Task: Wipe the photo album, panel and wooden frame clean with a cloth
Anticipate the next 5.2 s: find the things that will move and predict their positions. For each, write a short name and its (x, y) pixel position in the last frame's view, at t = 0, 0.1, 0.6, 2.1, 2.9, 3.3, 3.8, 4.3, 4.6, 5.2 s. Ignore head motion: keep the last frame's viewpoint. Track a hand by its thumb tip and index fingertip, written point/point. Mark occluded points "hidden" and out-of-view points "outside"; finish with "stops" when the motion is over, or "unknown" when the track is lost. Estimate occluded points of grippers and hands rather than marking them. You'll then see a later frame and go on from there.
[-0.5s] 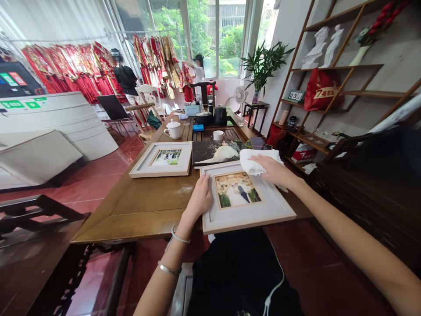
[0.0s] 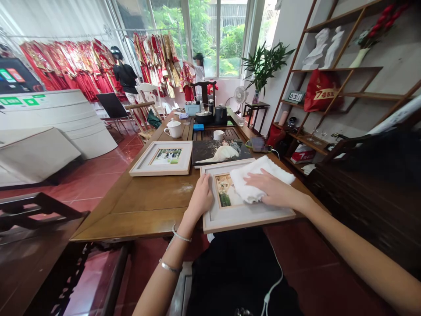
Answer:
white cloth: (258, 178) (267, 192) (265, 180) (252, 166) (263, 192) (240, 167) (225, 174) (246, 214) (289, 205) (261, 164)
left hand: (208, 188)/(211, 175) (208, 188)/(211, 175) (208, 188)/(212, 175) (209, 189)/(212, 174) (208, 188)/(212, 175) (208, 188)/(213, 175) (205, 178)/(206, 180) (211, 184)/(209, 183) (209, 188)/(210, 185) (206, 190)/(212, 186)
right hand: (266, 197)/(244, 188) (279, 213)/(251, 202) (264, 197)/(244, 183) (244, 178)/(232, 168) (270, 210)/(245, 199) (237, 177)/(225, 171) (227, 190)/(210, 187) (261, 232)/(228, 228) (292, 225)/(258, 215) (263, 179)/(243, 171)

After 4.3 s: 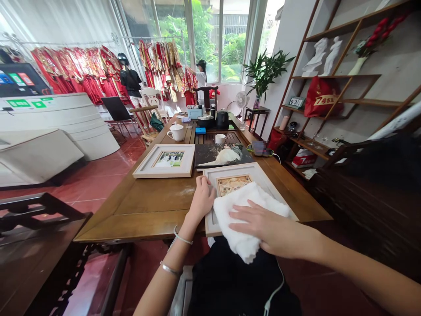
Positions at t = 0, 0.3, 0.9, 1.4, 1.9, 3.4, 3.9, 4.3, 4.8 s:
white cloth: (247, 217) (290, 209) (261, 167) (266, 203) (256, 170) (242, 179) (252, 213) (245, 180) (228, 174)
right hand: (262, 235)/(230, 231) (293, 229)/(259, 218) (264, 183)/(244, 174) (278, 221)/(248, 211) (255, 185)/(237, 176) (245, 196)/(224, 186) (269, 233)/(235, 224) (244, 198)/(225, 185) (230, 189)/(211, 184)

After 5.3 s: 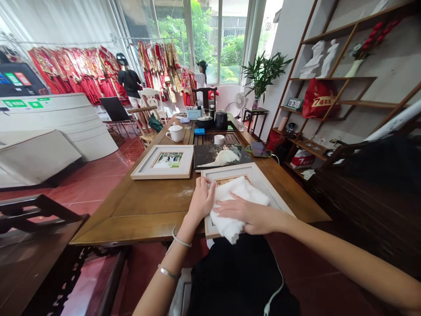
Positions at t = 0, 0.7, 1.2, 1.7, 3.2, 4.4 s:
white cloth: (237, 205) (261, 181) (258, 172) (288, 218) (263, 205) (260, 202)
left hand: (212, 183)/(212, 185) (208, 192)/(213, 187) stops
right hand: (245, 224)/(214, 217) (271, 196)/(248, 183) (263, 185)/(247, 177) (302, 225)/(279, 218) (281, 218)/(249, 208) (272, 214)/(247, 204)

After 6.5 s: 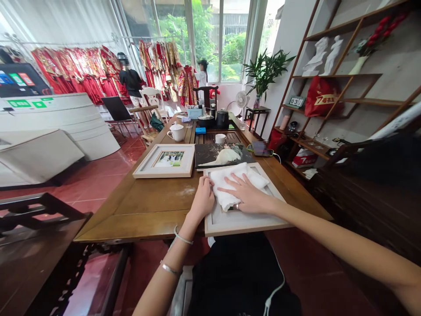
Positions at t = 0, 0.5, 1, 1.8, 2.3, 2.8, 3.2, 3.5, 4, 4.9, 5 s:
white cloth: (235, 183) (248, 204) (233, 179) (260, 208) (260, 170) (271, 193) (275, 195) (260, 171) (244, 210) (232, 181) (231, 184)
left hand: (208, 192)/(214, 187) (208, 192)/(214, 187) (211, 183)/(213, 183) (215, 184)/(214, 180) (214, 185)/(214, 181) (208, 190)/(213, 182) (208, 192)/(214, 182) (209, 190)/(214, 183) stops
right hand: (239, 204)/(218, 190) (259, 227)/(231, 209) (230, 196)/(215, 180) (273, 228)/(242, 216) (265, 185)/(246, 174) (284, 215)/(255, 199) (288, 215)/(259, 198) (256, 187)/(241, 173) (264, 234)/(228, 216) (231, 197)/(215, 183) (233, 202)/(214, 188)

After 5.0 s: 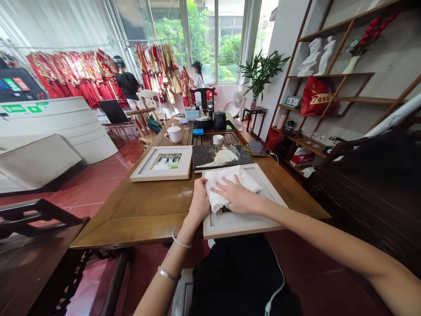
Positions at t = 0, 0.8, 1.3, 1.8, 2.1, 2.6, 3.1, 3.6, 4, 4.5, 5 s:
white cloth: (228, 185) (258, 179) (234, 199) (275, 209) (263, 191) (240, 208) (285, 188) (294, 197) stops
wooden frame with golden arch wedding photo: (237, 196) (238, 195) (238, 196) (238, 195) (237, 196) (238, 195) (232, 198) (218, 207) (217, 210) (199, 225) (168, 218)
wooden frame with green garden wedding photo: (166, 162) (166, 162) (166, 162) (166, 162) (166, 162) (166, 162) (166, 162) (166, 162) (166, 162) (154, 154) (139, 144)
left hand: (209, 191)/(208, 182) (205, 196)/(208, 182) (205, 195)/(207, 183) (204, 195)/(208, 183) (205, 194)/(208, 183) (210, 190)/(206, 181) (201, 191)/(200, 179) (190, 197)/(180, 184) (152, 175)/(150, 175) unknown
right hand: (231, 202)/(212, 189) (262, 197)/(241, 186) (249, 217)/(223, 208) (303, 226)/(270, 210) (267, 211)/(245, 196) (261, 225)/(234, 216) (301, 201)/(285, 191) (266, 234)/(265, 215) (263, 234)/(262, 214) (250, 247)/(245, 224) (199, 267)/(198, 246)

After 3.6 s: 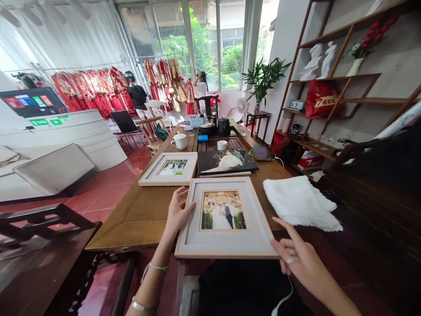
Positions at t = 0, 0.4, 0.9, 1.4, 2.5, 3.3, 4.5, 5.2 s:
wooden frame with golden arch wedding photo: (223, 211) (223, 214) (205, 228) (176, 221) (165, 174) hidden (170, 169) (170, 169)
wooden frame with green garden wedding photo: (172, 168) (172, 168) (162, 160) (149, 151) (155, 143) (178, 150) (230, 203) (231, 198)
left hand: (196, 202)/(187, 189) (160, 180)/(158, 180) unknown
right hand: (272, 238)/(271, 219) (269, 239)/(268, 219) (256, 251)/(251, 229) (206, 271)/(204, 250) (183, 186)/(183, 182) (207, 170)/(200, 173) (269, 217)/(267, 202) (269, 223)/(266, 201)

